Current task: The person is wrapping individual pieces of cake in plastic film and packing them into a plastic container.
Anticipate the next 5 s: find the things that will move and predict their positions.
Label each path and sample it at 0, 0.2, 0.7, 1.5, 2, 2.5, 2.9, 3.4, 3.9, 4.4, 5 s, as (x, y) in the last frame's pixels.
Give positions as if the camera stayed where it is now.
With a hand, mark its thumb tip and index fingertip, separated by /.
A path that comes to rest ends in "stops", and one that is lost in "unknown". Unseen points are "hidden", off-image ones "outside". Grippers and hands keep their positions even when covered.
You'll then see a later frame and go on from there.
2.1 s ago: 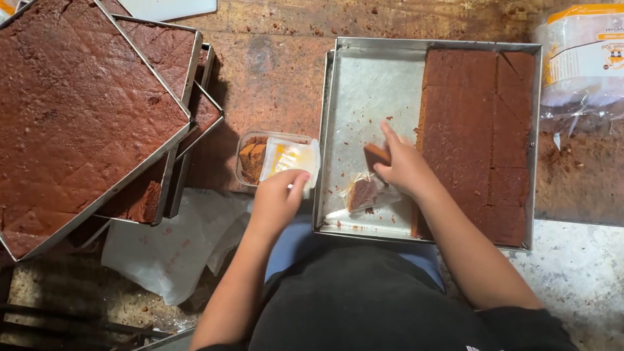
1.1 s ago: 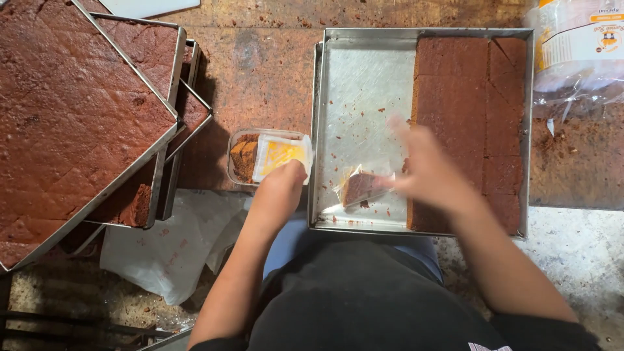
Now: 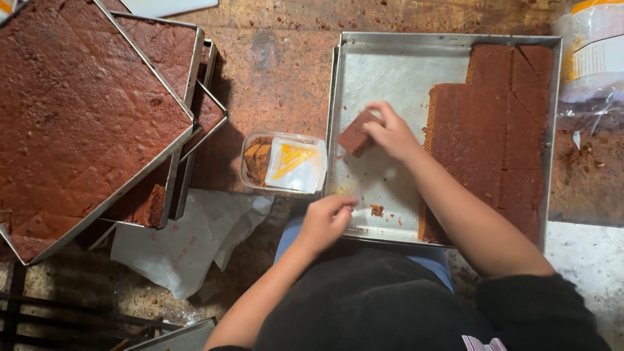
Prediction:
brown cake piece: (359, 133) (384, 132) (390, 159) (352, 184) hidden hidden hidden hidden hidden hidden hidden
brown cake piece: (451, 101) (451, 101) (451, 101) (451, 101) (451, 101) (390, 150) (355, 184) (352, 182) hidden hidden hidden
brown cake piece: hidden hidden hidden hidden hidden hidden (364, 206) (364, 206) (364, 206) (343, 177) hidden
clear printed plastic wrapper: hidden hidden hidden (293, 165) (301, 161) (300, 160) (301, 162) (336, 177) hidden hidden hidden
clear printed plastic wrapper: hidden hidden hidden hidden hidden hidden hidden (293, 167) (302, 159) (324, 166) hidden
left hand: (349, 208)/(355, 202) (349, 202)/(350, 195) (355, 205)/(370, 197) (340, 181)/(350, 152) (325, 186)/(315, 186) (321, 181)/(325, 174) (328, 186)/(332, 181) (343, 196)/(349, 162) (324, 182)/(319, 176) (322, 177)/(336, 151) (329, 186)/(321, 183)
right hand: (361, 130)/(365, 109) (401, 137)/(391, 122) (408, 191)/(388, 190) (365, 197)/(347, 181) (447, 70)/(470, 41) (414, 155)/(410, 149) (355, 186)/(374, 175) (361, 203)/(347, 183) (380, 181)/(381, 138) (359, 203)/(344, 175) (426, 130)/(452, 120)

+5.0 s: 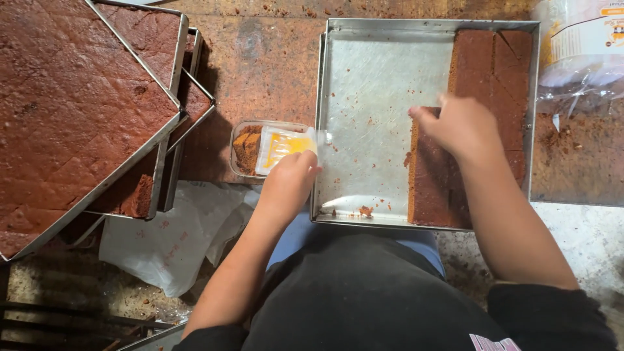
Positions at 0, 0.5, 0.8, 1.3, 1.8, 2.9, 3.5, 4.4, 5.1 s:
brown cake piece: (427, 119) (387, 146) (390, 134) (367, 182) (384, 192) hidden hidden hidden hidden
brown cake piece: hidden hidden (346, 197) (346, 197) (346, 197) (362, 244) hidden hidden hidden
brown cake piece: (432, 160) (432, 160) (432, 160) (432, 160) (432, 160) (432, 160) (432, 160) (415, 157) (347, 163)
clear printed plastic wrapper: (290, 148) (291, 146) (319, 150) (366, 184) (383, 192) hidden hidden hidden hidden
clear printed plastic wrapper: hidden hidden hidden (287, 151) (290, 147) (361, 236) hidden hidden hidden
clear printed plastic wrapper: hidden hidden hidden hidden hidden hidden hidden (286, 145) (321, 147)
left hand: (318, 171)/(310, 168) (316, 170)/(320, 163) (319, 174)/(332, 156) (346, 188)/(368, 172) (310, 161)/(306, 163) (367, 184)/(358, 196) (297, 164)/(298, 160) (318, 164)/(307, 158) (333, 177)/(345, 143)
right hand: (411, 110)/(436, 102) (405, 151)/(409, 141) (399, 156)/(409, 133) (384, 179)/(367, 180) (373, 211)/(372, 187) (355, 229)/(362, 239) (343, 175)/(336, 163) (397, 166)/(421, 157) (367, 195)/(342, 163)

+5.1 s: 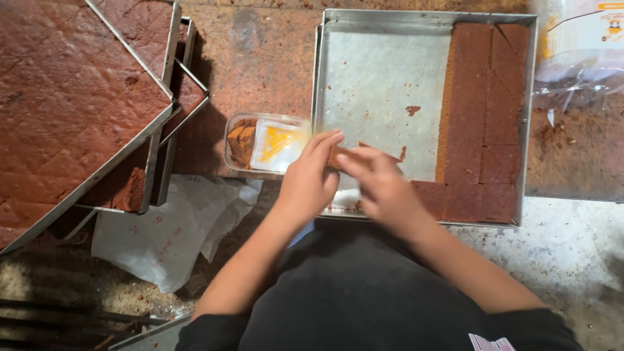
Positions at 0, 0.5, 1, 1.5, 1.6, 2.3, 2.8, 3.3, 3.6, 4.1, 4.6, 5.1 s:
brown cake piece: (378, 153) (378, 153) (333, 161) hidden hidden hidden hidden hidden hidden hidden hidden hidden
brown cake piece: (429, 198) (429, 198) (429, 198) (429, 198) (429, 198) (347, 156) (472, 105) (463, 157) (503, 84) hidden hidden hidden
brown cake piece: hidden hidden hidden hidden hidden hidden (383, 179) (383, 179) (383, 179) (374, 167) (385, 164) hidden
brown cake piece: (472, 41) (472, 41) (472, 41) (472, 41) (472, 41) (472, 41) (472, 41) (472, 41) (472, 41) (472, 41) (472, 41) (431, 44)
clear printed plastic wrapper: (278, 144) (281, 140) (311, 153) hidden hidden hidden hidden hidden hidden hidden hidden hidden
clear printed plastic wrapper: hidden hidden (276, 142) (280, 139) (282, 141) (308, 136) (471, 101) (459, 143) (511, 79) hidden hidden hidden
clear printed plastic wrapper: hidden hidden hidden hidden hidden (275, 144) (280, 140) (282, 140) (282, 140) (301, 140) (382, 163) hidden
left hand: (328, 172)/(341, 138) (303, 163)/(303, 160) (312, 177)/(326, 143) (298, 167)/(303, 155) (303, 164)/(296, 165) (332, 171)/(344, 136) (293, 163)/(294, 164) (290, 164)/(301, 156) (292, 162)/(300, 154) (310, 166)/(326, 146) (341, 172)/(357, 159) (301, 163)/(304, 166)
right hand: (363, 191)/(338, 158) (486, 97)/(526, 52) (350, 177)/(329, 157) (481, 112)/(488, 103) (419, 157)/(446, 179) (365, 177)/(356, 158) (564, 77)/(564, 47) (457, 124)/(446, 128) (541, 74)/(563, 58) (369, 176)/(371, 149) (394, 169)/(380, 158) (416, 69)/(440, 34)

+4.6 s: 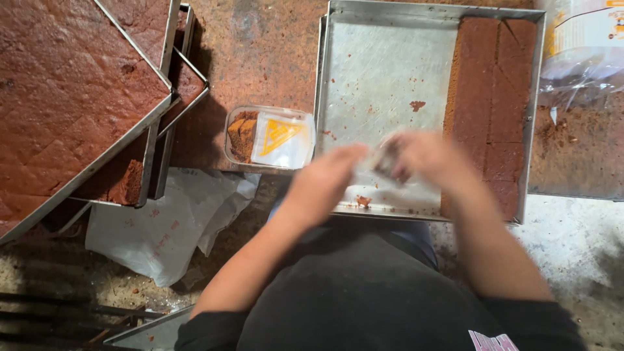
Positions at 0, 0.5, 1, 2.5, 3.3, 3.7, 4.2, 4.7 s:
brown cake piece: (479, 35) (440, 38) (394, 129) hidden hidden hidden hidden hidden
brown cake piece: hidden hidden (389, 96) (382, 141) hidden hidden hidden hidden
brown cake piece: (476, 74) (476, 74) (476, 74) (476, 74) (476, 74) (403, 111) (329, 134) hidden
clear printed plastic wrapper: (282, 138) (284, 140) (309, 136) hidden hidden hidden hidden hidden
clear printed plastic wrapper: hidden hidden hidden hidden (285, 134) (289, 135) (328, 134) hidden
left hand: (346, 168)/(363, 155) (305, 158)/(308, 161) (320, 160)/(332, 135) (299, 156)/(303, 152) (305, 159)/(305, 157) (310, 160)/(317, 151) (354, 165)/(373, 148) (312, 161)/(302, 157)
right hand: (400, 165)/(385, 154) (424, 64)/(448, 28) (409, 136)/(400, 139) (366, 158)/(374, 141) (512, 22)/(516, 17) (410, 110)/(419, 95) (363, 178)/(355, 178) (403, 130)/(403, 102)

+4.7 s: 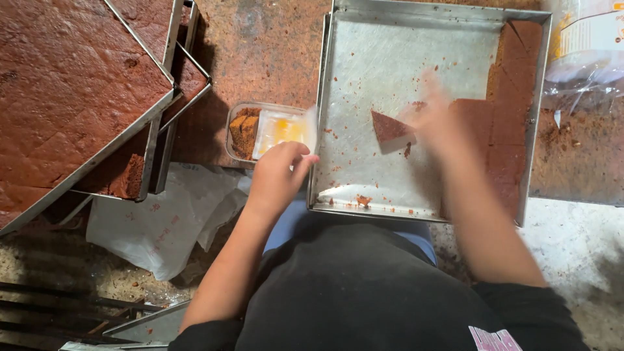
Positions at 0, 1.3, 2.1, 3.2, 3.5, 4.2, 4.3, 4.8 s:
brown cake piece: (472, 117) (398, 140) (378, 138) hidden hidden hidden hidden hidden
brown cake piece: hidden hidden (390, 164) (376, 163) (368, 151) hidden hidden hidden
brown cake piece: (467, 164) (467, 164) (467, 164) (467, 164) (467, 164) (460, 167) (454, 164) (365, 158)
clear printed plastic wrapper: hidden (294, 132) (308, 123) hidden hidden hidden hidden hidden
clear printed plastic wrapper: hidden hidden hidden (290, 135) (323, 141) hidden hidden hidden
clear printed plastic wrapper: hidden hidden hidden hidden (285, 135) (292, 134) (293, 133) (319, 146)
left hand: (315, 159)/(305, 155) (316, 158)/(318, 153) (317, 154)/(329, 120) (312, 158)/(317, 154) (330, 174)/(341, 143) (321, 163)/(313, 161) (314, 157)/(315, 160) (329, 172)/(344, 138)
right hand: (408, 131)/(409, 103) (411, 142)/(420, 135) (413, 157)/(403, 136) (377, 166)/(378, 136) (379, 169)/(372, 142) (450, 151)/(471, 148) (436, 176)/(465, 161) (377, 182)/(371, 160)

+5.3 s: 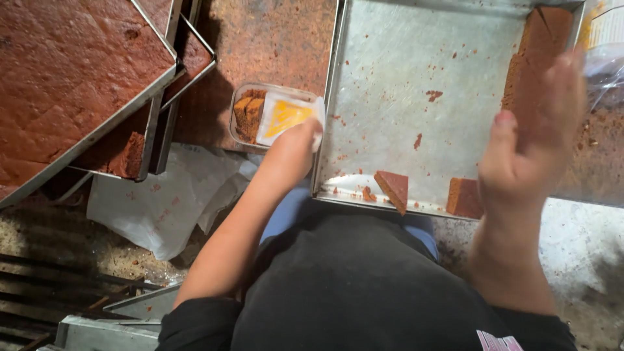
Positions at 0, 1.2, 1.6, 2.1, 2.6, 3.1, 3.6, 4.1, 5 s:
brown cake piece: (548, 29) (548, 29) (545, 29) (382, 107) (407, 109) (342, 134) hidden hidden hidden
brown cake piece: hidden hidden hidden hidden (375, 153) (370, 156) (364, 159) (347, 126) hidden
brown cake piece: hidden (538, 74) (527, 70) (497, 75) (497, 75) (497, 75) (497, 75) (497, 75) (380, 122)
clear printed plastic wrapper: hidden (289, 120) (289, 120) (289, 120) (293, 119) (343, 134) hidden hidden hidden
clear printed plastic wrapper: hidden hidden hidden hidden hidden (291, 122) (297, 116) (351, 123) hidden
left hand: (310, 143)/(319, 133) (347, 159)/(345, 136) (333, 177)/(319, 195) (351, 181)/(352, 178) (316, 134)/(314, 134) (359, 181)/(381, 156) (323, 138)/(314, 137) (356, 175)/(381, 149) (321, 136)/(330, 126)
right hand: (512, 111)/(560, 62) outside (496, 65)/(561, 43) (365, 128)/(377, 112) (414, 120)/(428, 109) (376, 150)/(379, 134) (366, 172)/(365, 128) (374, 147)/(379, 132) (397, 130)/(395, 104)

